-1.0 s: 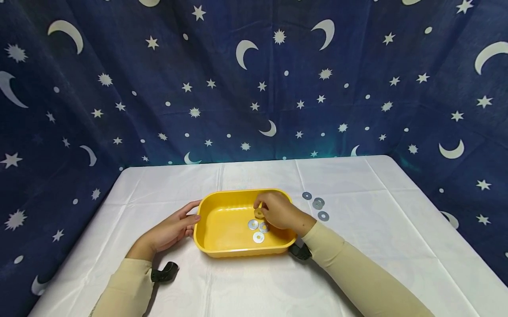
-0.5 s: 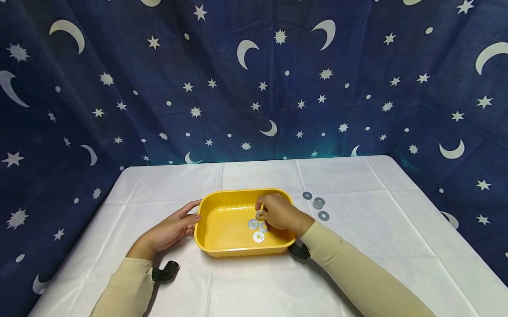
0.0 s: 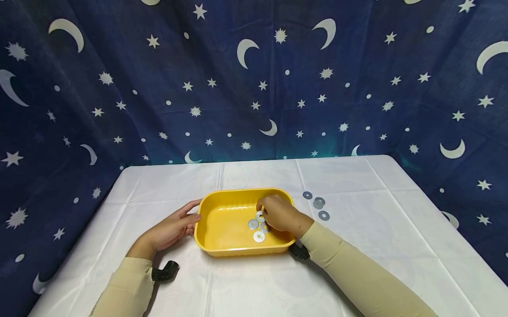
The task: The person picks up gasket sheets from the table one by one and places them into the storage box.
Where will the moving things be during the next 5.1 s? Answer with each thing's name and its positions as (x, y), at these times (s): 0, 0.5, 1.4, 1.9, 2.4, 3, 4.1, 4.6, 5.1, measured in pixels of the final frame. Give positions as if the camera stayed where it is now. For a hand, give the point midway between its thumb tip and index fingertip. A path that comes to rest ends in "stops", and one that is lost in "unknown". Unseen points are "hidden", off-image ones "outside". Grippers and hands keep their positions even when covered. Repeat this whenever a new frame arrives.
right hand: (262, 214) (258, 212) (295, 196) (315, 194) (321, 200) (321, 203) (321, 206) stops

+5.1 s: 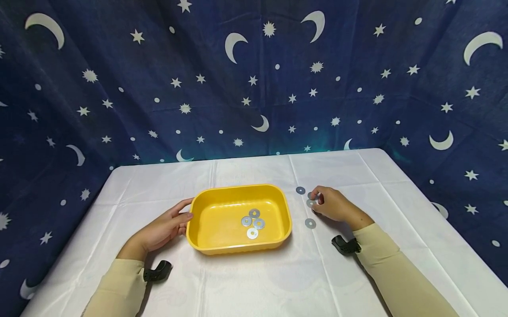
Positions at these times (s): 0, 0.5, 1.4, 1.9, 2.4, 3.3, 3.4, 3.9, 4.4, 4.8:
silver metal washer: (312, 203) (312, 204) (313, 206) (314, 205) (313, 204) (307, 199) (306, 199) (293, 200) (277, 202) (262, 204)
right hand: (314, 204) (314, 206) (316, 208) (316, 202) (314, 202) (307, 198) (306, 198) (294, 201) (278, 203) (265, 205)

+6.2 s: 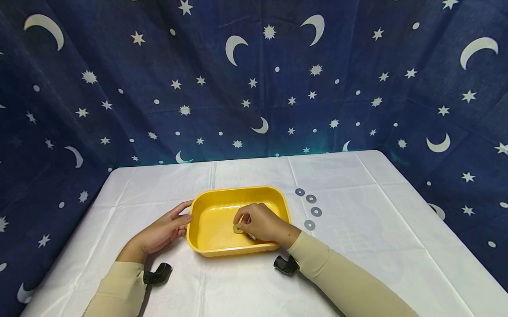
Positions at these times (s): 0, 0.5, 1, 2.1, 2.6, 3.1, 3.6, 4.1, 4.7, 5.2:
right hand: (238, 228) (239, 229) (239, 227) (285, 189) (299, 189) (300, 192) (300, 193) (303, 194) (304, 190) (298, 185)

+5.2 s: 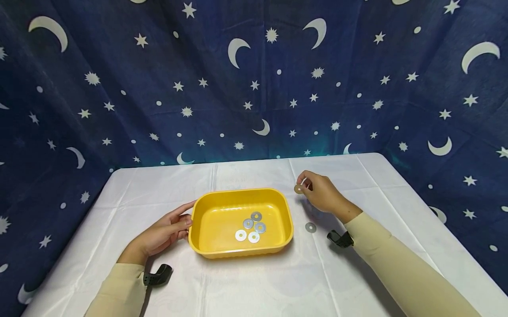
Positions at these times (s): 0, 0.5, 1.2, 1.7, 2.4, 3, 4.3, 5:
silver metal washer: (299, 188) (286, 191) (263, 205) (250, 216) (237, 227) (230, 234) stops
right hand: (299, 188) (287, 191) (265, 205) (252, 216) (238, 228) (232, 231) (233, 233) (234, 219)

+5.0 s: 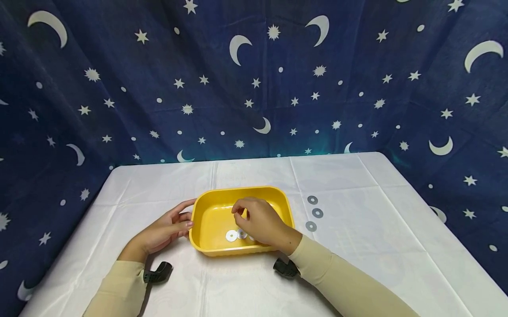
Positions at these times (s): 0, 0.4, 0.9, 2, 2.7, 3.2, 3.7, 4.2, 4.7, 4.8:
right hand: (235, 217) (258, 217) (290, 216) (311, 220) (313, 227) stops

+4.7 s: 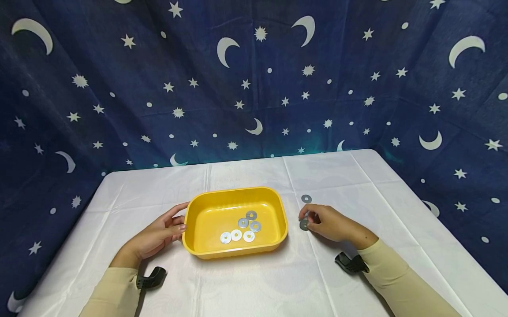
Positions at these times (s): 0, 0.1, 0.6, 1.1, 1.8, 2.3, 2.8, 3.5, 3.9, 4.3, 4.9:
silver metal washer: (305, 225) (305, 225) (304, 220) (299, 204) (275, 193) (255, 189) (240, 187) (222, 201) (218, 207) (218, 214) (218, 220)
right hand: (307, 224) (307, 224) (306, 218) (301, 205) (277, 191) (257, 189) (242, 188) (225, 201) (219, 208) (217, 216) (216, 222)

